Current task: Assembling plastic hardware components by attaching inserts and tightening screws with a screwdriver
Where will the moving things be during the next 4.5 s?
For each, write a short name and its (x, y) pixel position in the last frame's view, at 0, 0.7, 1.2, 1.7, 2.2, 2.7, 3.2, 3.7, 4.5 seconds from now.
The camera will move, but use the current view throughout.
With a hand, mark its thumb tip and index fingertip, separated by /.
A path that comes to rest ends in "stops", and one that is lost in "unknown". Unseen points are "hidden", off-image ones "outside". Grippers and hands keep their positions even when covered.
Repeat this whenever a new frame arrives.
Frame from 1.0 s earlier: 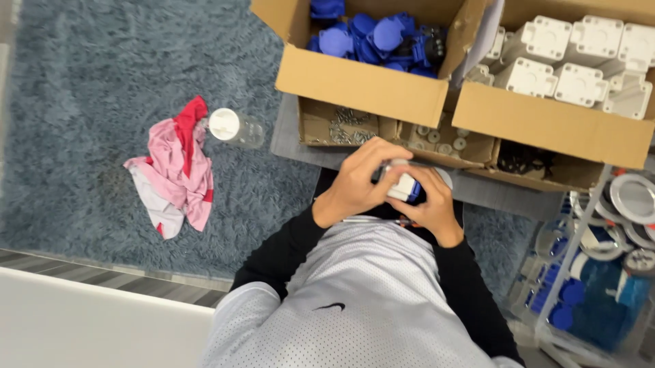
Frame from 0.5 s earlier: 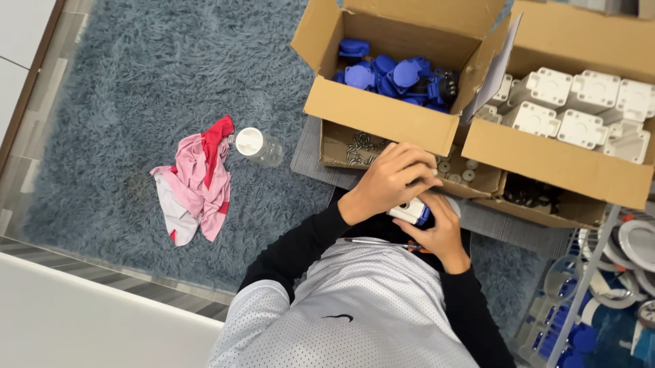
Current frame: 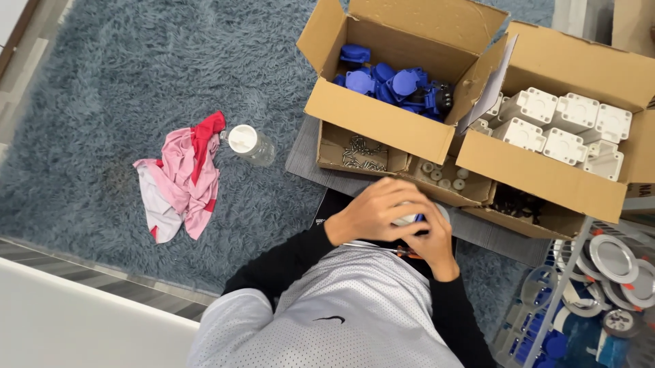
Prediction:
white plastic socket housing with blue cap: (409, 217) (404, 213) (401, 187) (413, 117) (413, 117) (411, 117) (417, 125) (417, 130) (415, 134)
orange-handled screwdriver: (392, 250) (400, 251) (420, 254) (513, 182) (504, 172) (495, 170) (499, 181) (506, 182) (501, 184)
left hand: (427, 224)/(427, 210) (411, 229)/(417, 207) (411, 209)/(421, 177) (423, 135)/(427, 106) (425, 135)/(428, 107) (417, 137)/(427, 108) (420, 143)/(427, 110) (419, 146)/(426, 113) (417, 148)/(422, 116)
right hand: (393, 222)/(413, 203) (426, 262)/(423, 246) (456, 269)/(448, 253) (580, 210)/(580, 206) (569, 194)/(562, 188) (544, 193)/(546, 185) (553, 194)/(538, 187) (535, 210)/(554, 194) (556, 200)/(545, 187)

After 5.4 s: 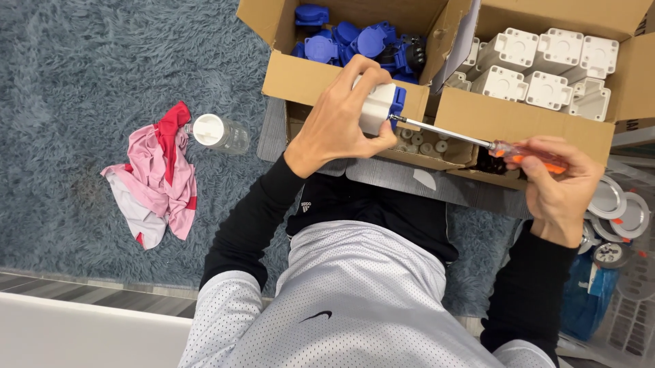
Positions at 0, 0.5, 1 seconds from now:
right hand: (526, 158)/(533, 145) (531, 151)/(527, 140) (537, 147)/(525, 140)

